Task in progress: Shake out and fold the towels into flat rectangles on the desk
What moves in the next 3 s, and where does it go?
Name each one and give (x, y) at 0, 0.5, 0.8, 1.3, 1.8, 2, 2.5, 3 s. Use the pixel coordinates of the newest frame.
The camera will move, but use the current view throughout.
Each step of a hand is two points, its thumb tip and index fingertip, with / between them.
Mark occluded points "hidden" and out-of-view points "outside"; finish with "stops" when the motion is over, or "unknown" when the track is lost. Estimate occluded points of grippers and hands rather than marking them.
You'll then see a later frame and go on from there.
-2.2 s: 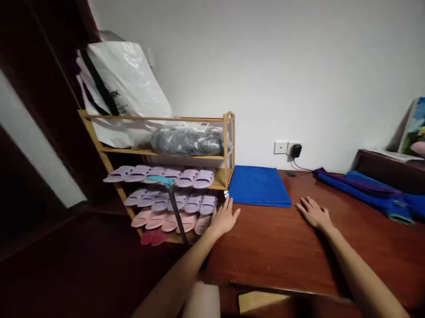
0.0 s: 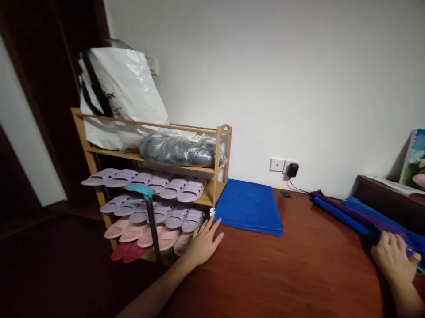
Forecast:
purple towel: (369, 215) (353, 230) (340, 244) (299, 286) (303, 298) outside (309, 310) outside
left hand: (220, 234)/(220, 219) (220, 234)/(220, 219) (220, 234)/(219, 219) (221, 236)/(222, 219) outside outside outside outside

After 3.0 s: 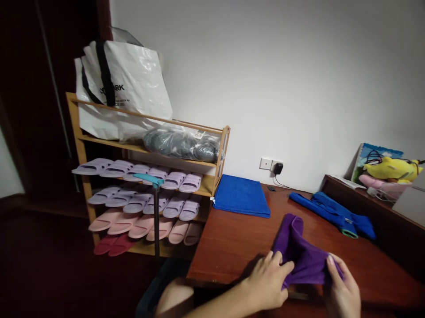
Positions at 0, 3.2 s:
purple towel: (302, 254) (268, 255)
left hand: (288, 294)/(294, 269) (232, 285)/(237, 262)
right hand: (327, 259)/(325, 254) (310, 242)/(310, 232)

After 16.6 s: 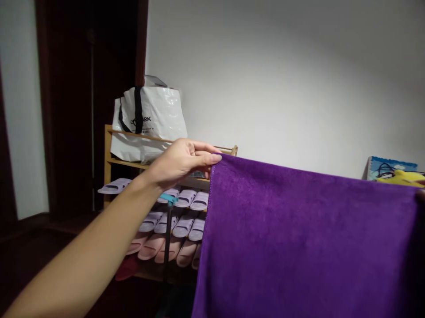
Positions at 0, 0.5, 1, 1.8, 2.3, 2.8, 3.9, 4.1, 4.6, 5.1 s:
purple towel: (309, 247) (278, 266) (271, 252) (267, 247) (269, 258) (277, 260) (278, 278) (279, 272) (271, 269) (272, 265)
left hand: (223, 158)/(221, 157) (231, 211)/(231, 213) (237, 212)/(237, 213) (260, 220)/(260, 213) (258, 224)/(257, 216) (256, 300)/(263, 268) outside/(246, 307) outside/(243, 313) (251, 232)/(252, 224) (251, 233)/(252, 225)

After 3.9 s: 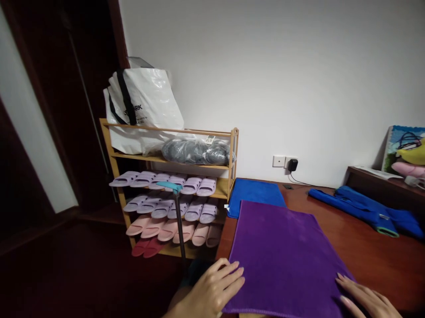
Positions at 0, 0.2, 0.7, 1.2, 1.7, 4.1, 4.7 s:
purple towel: (284, 256) (284, 252) (278, 247) (279, 244) (280, 253) hidden (287, 259)
folded blue towel with white tag: (257, 193) (257, 193) (257, 193) (262, 190) (261, 196) hidden (266, 208)
left hand: (226, 294)/(252, 283) (227, 303)/(249, 290) (257, 214)/(257, 206) (256, 215)/(257, 207) (257, 222)/(259, 213) unknown

